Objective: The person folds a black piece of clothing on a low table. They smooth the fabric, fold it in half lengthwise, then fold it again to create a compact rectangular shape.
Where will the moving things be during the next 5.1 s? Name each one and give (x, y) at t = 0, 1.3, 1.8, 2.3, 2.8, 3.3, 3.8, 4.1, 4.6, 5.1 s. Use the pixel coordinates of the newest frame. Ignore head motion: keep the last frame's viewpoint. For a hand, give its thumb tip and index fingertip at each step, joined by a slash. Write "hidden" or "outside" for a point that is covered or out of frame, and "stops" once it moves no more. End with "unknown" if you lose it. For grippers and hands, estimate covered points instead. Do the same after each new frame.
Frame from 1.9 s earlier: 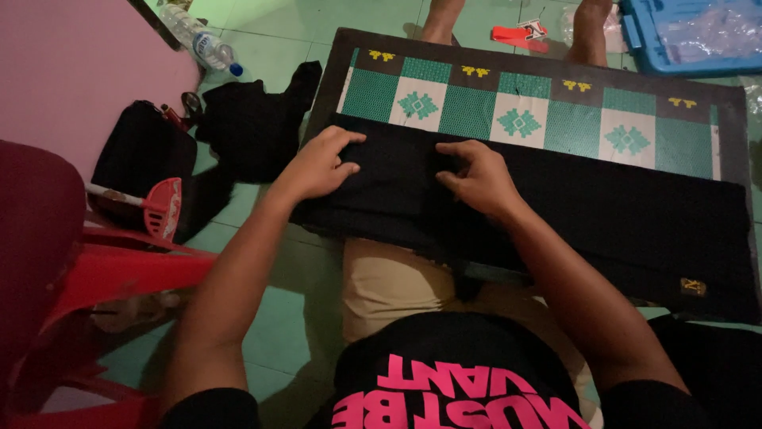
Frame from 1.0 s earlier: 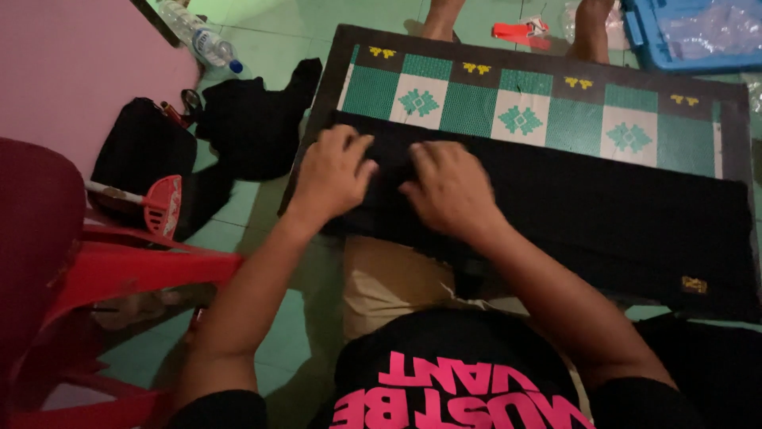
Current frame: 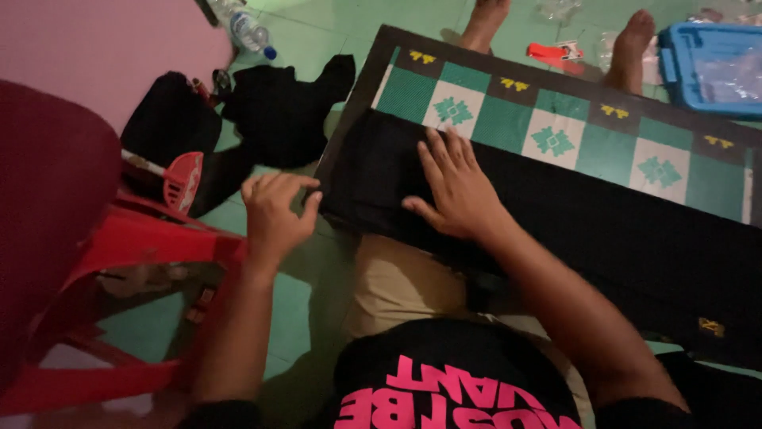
black garment with a small gold logo: (548, 230) (548, 230) (548, 230) (548, 230) (548, 230) (548, 230) (548, 230) (548, 230) (534, 222) (542, 222)
left hand: (318, 198)/(317, 186) (314, 208)/(315, 183) (353, 186)/(353, 161) (386, 178)/(399, 133) (519, 223)/(538, 166) (582, 240)/(593, 178) (609, 279)/(643, 243) (697, 258)/(714, 241) (747, 237)/outside (754, 238)/outside
right hand: (403, 207)/(420, 144) (369, 148)/(373, 109) (398, 160)/(405, 115) (427, 218)/(441, 156) (696, 282)/(755, 225) (733, 278)/outside (752, 327)/outside outside (753, 329)/outside outside

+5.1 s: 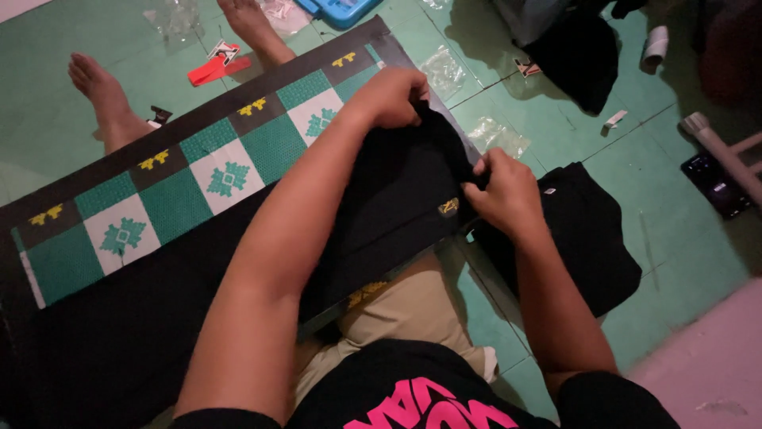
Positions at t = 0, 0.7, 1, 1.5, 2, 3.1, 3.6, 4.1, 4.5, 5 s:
black garment with a small gold logo: (262, 267) (252, 273) (251, 270) (252, 267) (249, 266) (235, 282) stops
left hand: (413, 121)/(420, 106) (341, 131)/(352, 127) (309, 157)/(324, 153) (303, 158)/(313, 161) (299, 167)/(307, 166) (302, 169)/(304, 154) (307, 169)/(301, 160) (343, 190)/(320, 155) (353, 221)/(308, 172) (356, 225)/(303, 172)
right hand: (471, 186)/(481, 176) (405, 229)/(387, 195) (351, 242)/(358, 244) (353, 248)/(345, 237) (403, 221)/(400, 210) (326, 221)/(322, 210) (328, 221)/(329, 219) (359, 172)/(339, 148) (368, 191)/(347, 137) (373, 252)/(338, 165)

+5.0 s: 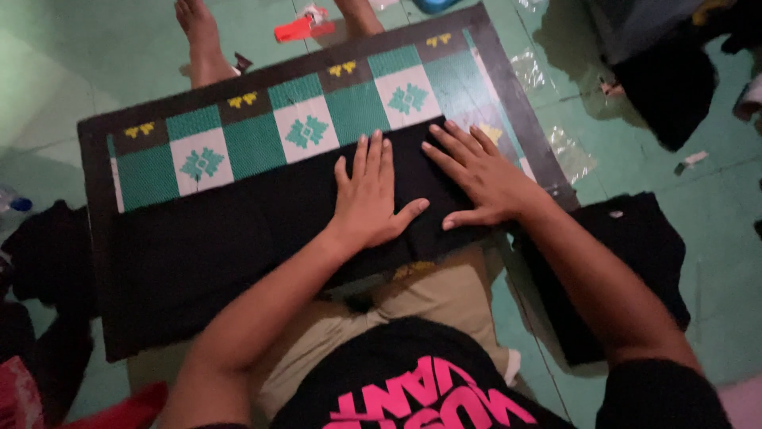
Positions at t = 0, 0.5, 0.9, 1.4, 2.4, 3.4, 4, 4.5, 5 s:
left hand: (429, 205)/(388, 144) (229, 247)/(189, 211) (235, 264)/(187, 222) (103, 240)/(75, 228) (121, 208)/(104, 206) (199, 248)/(150, 215) (404, 183)/(382, 129) (438, 222)/(408, 168) (473, 221)/(496, 210)
right hand: (439, 235)/(423, 144) (418, 198)/(423, 140) (375, 233)/(377, 164) (428, 149)/(443, 133) (433, 114)/(437, 110) (382, 203)/(374, 157) (421, 219)/(416, 147) (428, 150)/(406, 123) (457, 112)/(432, 97)

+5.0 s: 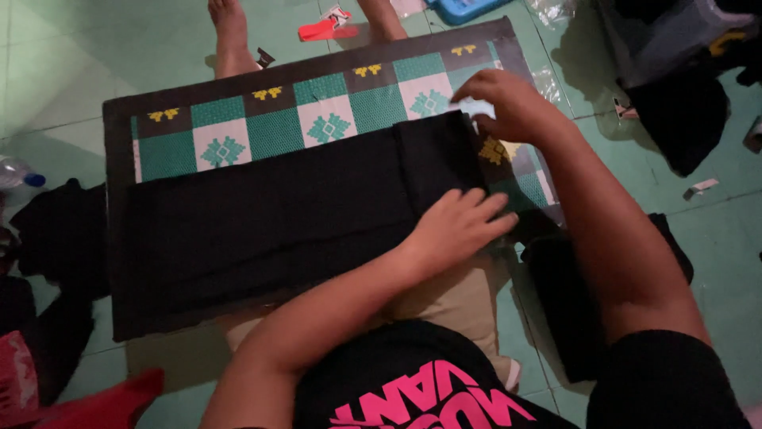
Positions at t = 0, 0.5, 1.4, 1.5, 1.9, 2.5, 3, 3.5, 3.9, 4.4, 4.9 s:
black garment with a small gold logo: (310, 214) (315, 216) (296, 223) (292, 221) (257, 235) (220, 227) (210, 236) (196, 240) (189, 246) (203, 236) (203, 236)
left hand: (489, 226)/(512, 218) (491, 220)/(512, 211) (440, 204)/(468, 189) (432, 208)/(467, 190) (366, 228)/(381, 204) (156, 302)/(163, 291) (138, 307)/(127, 310) (107, 322)/(95, 317) (105, 330)/(78, 315) (189, 239)/(143, 190) (213, 265)/(165, 213)
right hand: (478, 119)/(455, 102) (462, 122)/(446, 134) (451, 136)/(432, 126) (447, 117)/(428, 109) (357, 100)/(346, 95) (143, 168)/(148, 161) (132, 184)/(137, 178) (121, 187)/(99, 174) (152, 177)/(129, 153) (267, 271)/(239, 174) (262, 352)/(210, 252)

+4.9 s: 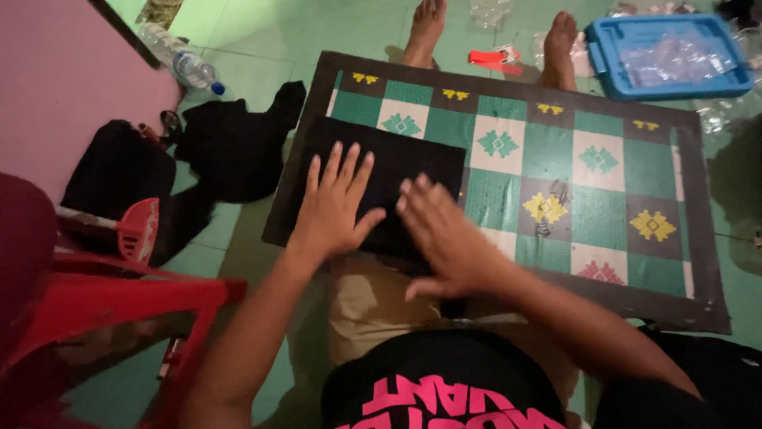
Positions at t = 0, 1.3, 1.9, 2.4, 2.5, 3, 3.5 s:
black garment with a small gold logo: (381, 191) (381, 189) (410, 189) (520, 193) stops
left hand: (387, 215)/(371, 157) (308, 167)/(299, 164) (333, 171)/(328, 165) (444, 176)/(442, 168) (451, 174)/(443, 167) (488, 175)/(472, 159) (525, 227)/(518, 158)
right hand: (403, 305)/(400, 203) (443, 184)/(458, 178) (465, 207)/(484, 143) (577, 212)/(597, 153) (578, 214)/(599, 155) (578, 204)/(619, 152) (518, 239)/(555, 166)

